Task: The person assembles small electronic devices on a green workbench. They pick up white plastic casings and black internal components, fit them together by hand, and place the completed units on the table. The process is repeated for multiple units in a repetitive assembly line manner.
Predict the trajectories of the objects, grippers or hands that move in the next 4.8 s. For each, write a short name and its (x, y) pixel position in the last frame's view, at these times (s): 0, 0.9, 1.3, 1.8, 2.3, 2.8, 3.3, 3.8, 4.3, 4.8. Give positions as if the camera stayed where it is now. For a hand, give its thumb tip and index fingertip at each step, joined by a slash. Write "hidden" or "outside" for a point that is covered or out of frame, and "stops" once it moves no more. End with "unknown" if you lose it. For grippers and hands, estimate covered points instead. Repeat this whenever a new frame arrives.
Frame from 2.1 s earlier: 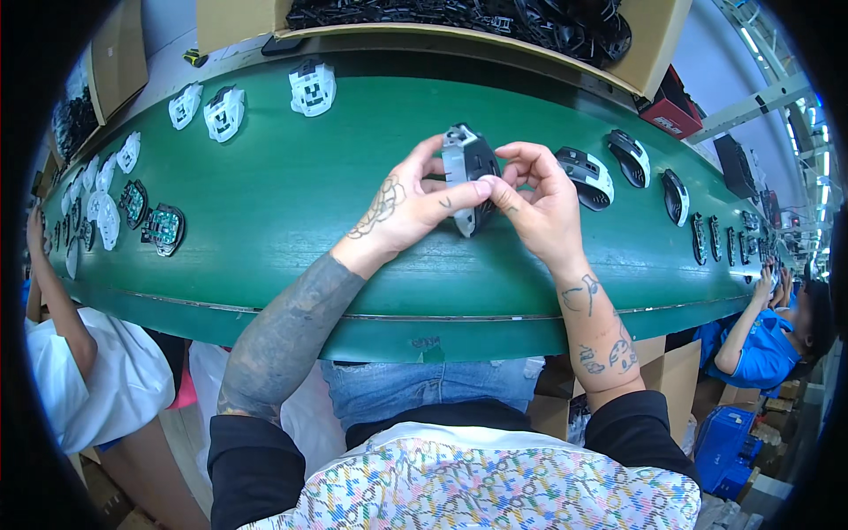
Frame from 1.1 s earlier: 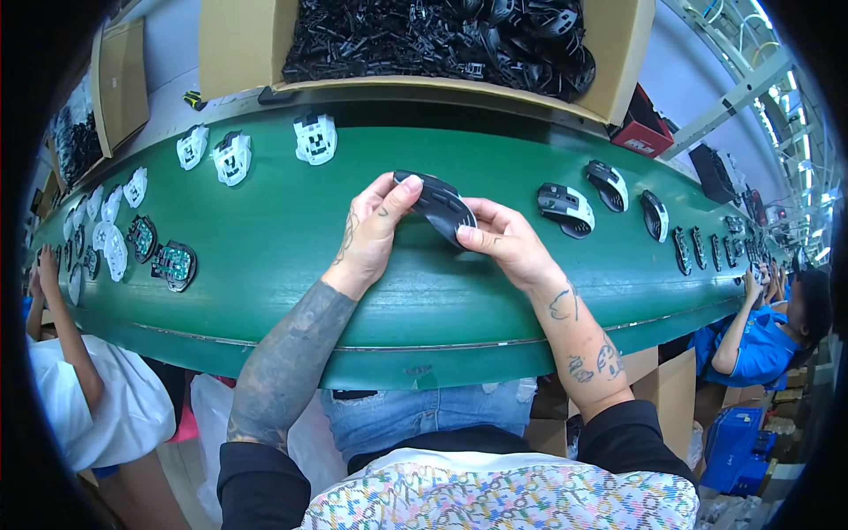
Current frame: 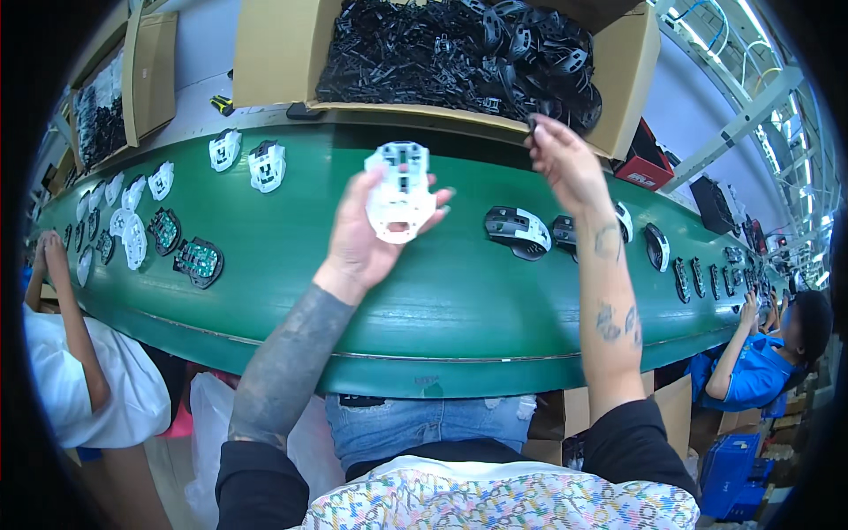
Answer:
white and black mouse shell: (399, 192) (441, 239) (433, 228) (435, 212) (411, 209) (432, 236) (416, 226) (399, 214) (404, 220) (404, 220)
white and black mouse shell: (266, 166) (266, 166) (266, 166) (266, 166) (266, 166) (266, 166) (266, 166) (266, 166) (266, 166) (298, 169)
curved black side panel: hidden hidden hidden hidden (502, 210) (475, 230) (433, 227) (417, 215) hidden hidden
small black button piece: (534, 126) (462, 228) (435, 232) (433, 215) (424, 195) (452, 223) hidden hidden hidden hidden
left hand: (380, 167)/(418, 162) (465, 265)/(449, 213) (445, 248)/(434, 204) (433, 218)/(430, 195) (417, 201)/(417, 191) (443, 230)/(432, 208) (431, 230)/(425, 204) (414, 211)/(412, 195) (356, 173)/(316, 152) (302, 154)/(298, 146)
right hand: (540, 131)/(529, 124) (470, 235)/(446, 221) (454, 232)/(458, 205) (584, 104)/(596, 97) (527, 202)/(518, 187) (474, 236)/(465, 218) (442, 236)/(456, 212) (442, 230)/(437, 217) (488, 156)/(495, 147) (484, 93)/(492, 90)

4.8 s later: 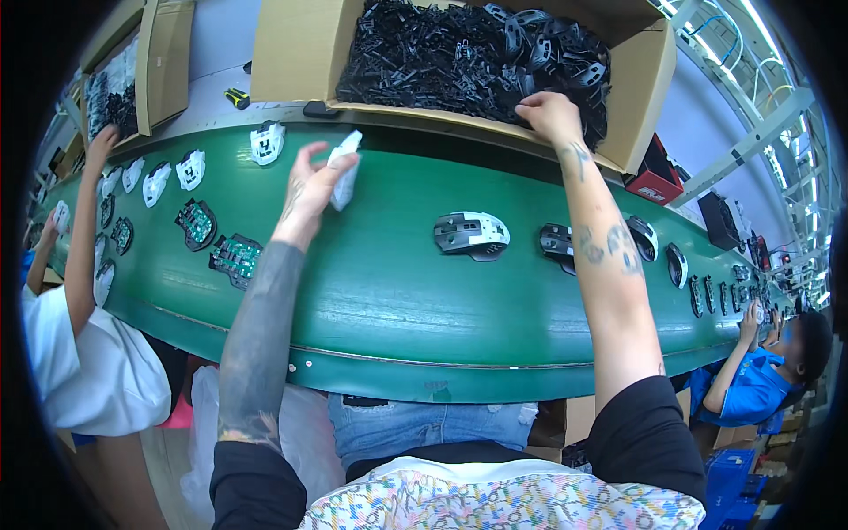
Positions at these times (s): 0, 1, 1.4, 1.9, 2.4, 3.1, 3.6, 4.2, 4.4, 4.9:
white and black mouse shell: (344, 170) (453, 217) (439, 203) (429, 201) (437, 216) (427, 208) (428, 225) (422, 235) (420, 232) (412, 236)
curved black side panel: hidden hidden hidden (589, 136) (511, 202) (447, 218) (434, 234) (439, 224) stops
small black button piece: hidden (458, 217) (445, 204) (438, 193) (444, 200) hidden hidden hidden hidden hidden
left hand: (345, 155)/(337, 145) (465, 234)/(444, 200) (454, 219)/(439, 186) (431, 195)/(430, 186) (428, 196)/(436, 195) (421, 206)/(418, 186) (452, 246)/(429, 207) (434, 232)/(415, 208) (431, 217)/(410, 193) (423, 218)/(410, 194)
right hand: (519, 108)/(526, 105) (468, 256)/(476, 226) (569, 115)/(582, 117) (599, 138)/(599, 143) (512, 238)/(507, 217) (464, 254)/(474, 241) (462, 255)/(454, 227) (470, 238)/(436, 252) (471, 229)/(431, 253) (463, 233)/(429, 258)

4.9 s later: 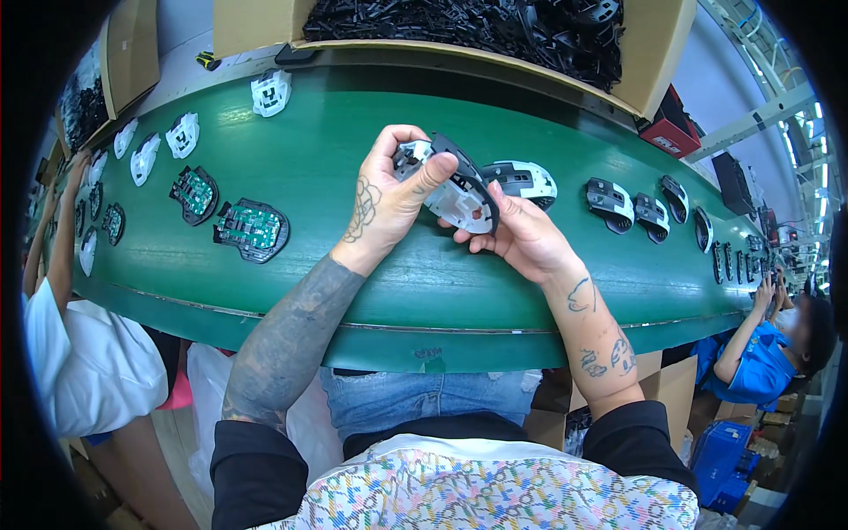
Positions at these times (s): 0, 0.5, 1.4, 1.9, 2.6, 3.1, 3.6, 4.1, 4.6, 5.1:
white and black mouse shell: (447, 184) (429, 182) (424, 166) (417, 180) (416, 172) (526, 112) (560, 131) (574, 137) (569, 128) (569, 128)
white and black mouse shell: (272, 93) (272, 93) (272, 93) (272, 93) (272, 93) (272, 93) (293, 82) (357, 126) (369, 165) (363, 172)
curved black side panel: (468, 172) (454, 167) (439, 160) (431, 184) (437, 180) hidden hidden hidden hidden hidden
left hand: (455, 163)/(435, 138) (451, 164)/(430, 143) (442, 171)/(406, 139) (429, 182)/(404, 142) (406, 142)/(422, 132) (395, 109)/(360, 97) (318, 92)/(290, 69) (363, 147)/(357, 101) (385, 151)/(407, 137) (394, 155)/(412, 144)
right hand: (496, 182)/(457, 211) (472, 205)/(472, 180) (482, 197)/(478, 181) (468, 205)/(445, 183) (467, 198)/(456, 161) (542, 140)/(564, 115) (580, 171)/(579, 122) (582, 169)/(582, 124) (500, 32)/(491, 13) (472, 31)/(485, 20)

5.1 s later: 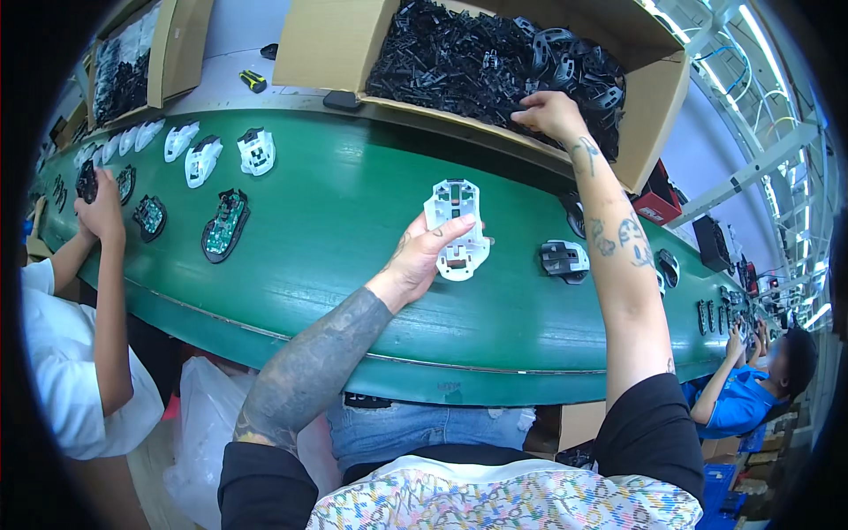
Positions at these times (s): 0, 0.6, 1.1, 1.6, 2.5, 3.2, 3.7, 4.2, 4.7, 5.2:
white and black mouse shell: (457, 229) (470, 245) (472, 255) (468, 245) (464, 226) (464, 223) (462, 234) (474, 253) (470, 249) (450, 226)
curved black side panel: hidden hidden hidden hidden hidden (527, 212) (538, 259) (508, 256) (482, 250) (456, 235)
small black button piece: hidden (521, 250) (496, 249) (489, 239) (469, 220) (473, 215) (475, 221) (490, 240) hidden hidden
left hand: (468, 219)/(472, 210) (471, 221)/(485, 221) (490, 260)/(485, 224) (486, 260)/(457, 220) (464, 223)/(456, 198) (456, 209)/(460, 199) (465, 213)/(456, 204) (491, 247)/(466, 212) (486, 258)/(461, 208) (472, 245)/(456, 210)
right hand: (516, 116)/(524, 107) (524, 246)/(517, 223) (499, 255)/(501, 235) (497, 244)/(495, 228) (572, 125)/(584, 125) (548, 229)/(554, 213) (551, 252)/(546, 238) (510, 260)/(512, 233) (485, 259)/(503, 230) (479, 259)/(474, 237)

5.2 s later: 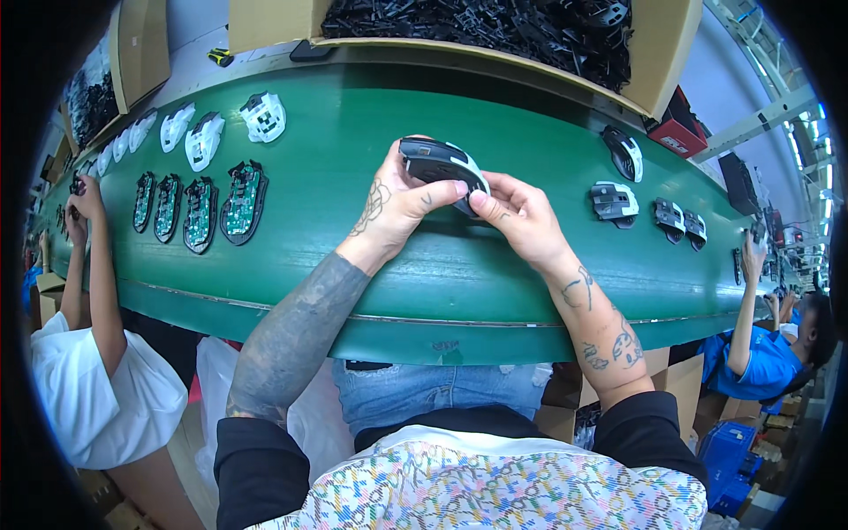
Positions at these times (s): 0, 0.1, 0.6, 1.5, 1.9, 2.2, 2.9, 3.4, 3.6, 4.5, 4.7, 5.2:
white and black mouse shell: (444, 167) (442, 167) (574, 157) (602, 162) stops
white and black mouse shell: (262, 117) (262, 117) (262, 117) (391, 126) (450, 152) (466, 173) (452, 169) (451, 151) (445, 156) (468, 164) (463, 166) (437, 148)
small black button piece: hidden hidden hidden (537, 33) (525, 145) (512, 164) (482, 162) hidden hidden (467, 159) (460, 159) (437, 147)
left hand: (459, 185)/(441, 149) (435, 155)/(436, 141) (350, 115)/(308, 86) (384, 110)/(408, 98) (454, 139)/(461, 129) (468, 164)/(478, 158) (472, 190)/(454, 150) (435, 167)/(424, 126) (432, 175)/(426, 135) (450, 175)/(442, 127) (454, 177)/(445, 130) (427, 153)/(424, 117)
right hand: (471, 199)/(468, 176) (472, 198)/(466, 172) (585, 150)/(619, 133) (540, 26)/(537, 27) (532, 140)/(521, 122) (524, 161)/(520, 143) (487, 168)/(481, 167) (481, 170)/(484, 139) (474, 173)/(479, 143) (479, 169)/(481, 134) (473, 172)/(479, 134) (564, 49)/(564, 46)

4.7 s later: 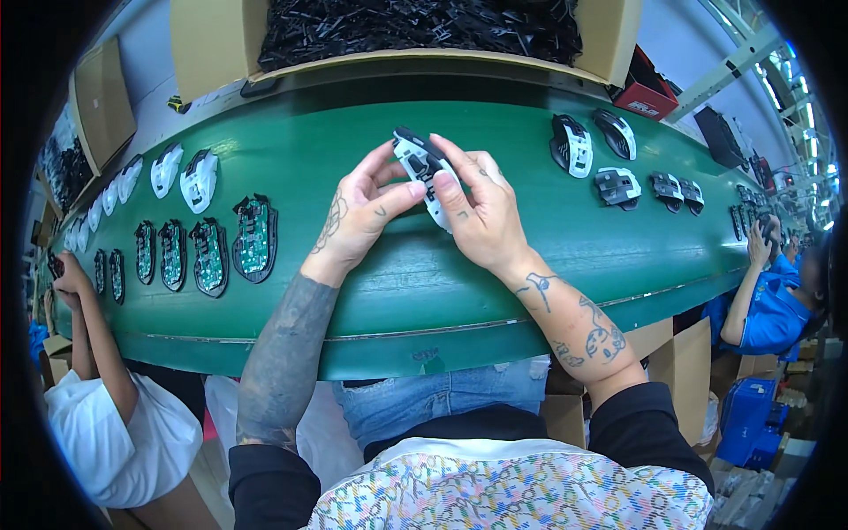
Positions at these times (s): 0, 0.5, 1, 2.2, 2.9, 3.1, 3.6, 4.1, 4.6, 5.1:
white and black mouse shell: (425, 176) (401, 164) (395, 153) (383, 165) (368, 157) (382, 166) (385, 175) (374, 174) (375, 174) (363, 177)
curved black side panel: hidden hidden hidden (489, 214) (492, 128) (449, 154) (417, 166) (391, 173) (379, 178) (367, 184)
small black button piece: (424, 168) (401, 161) (395, 146) (388, 152) (371, 144) (386, 151) hidden hidden hidden hidden
left hand: (420, 188)/(407, 141) (391, 169)/(385, 133) (385, 158)/(372, 127) (376, 157)/(363, 139) (352, 153)/(348, 136) (370, 159)/(361, 141) (379, 167)/(368, 144) (371, 177)/(355, 143) (374, 185)/(358, 149) (337, 157)/(354, 148)
right hand: (436, 180)/(439, 141) (513, 40)/(513, 37) (542, 30)/(547, 27) (516, 226)/(480, 193) (492, 164)/(483, 155) (452, 188)/(446, 178) (429, 198)/(425, 186) (406, 202)/(404, 163) (394, 201)/(397, 160) (391, 211)/(388, 166)

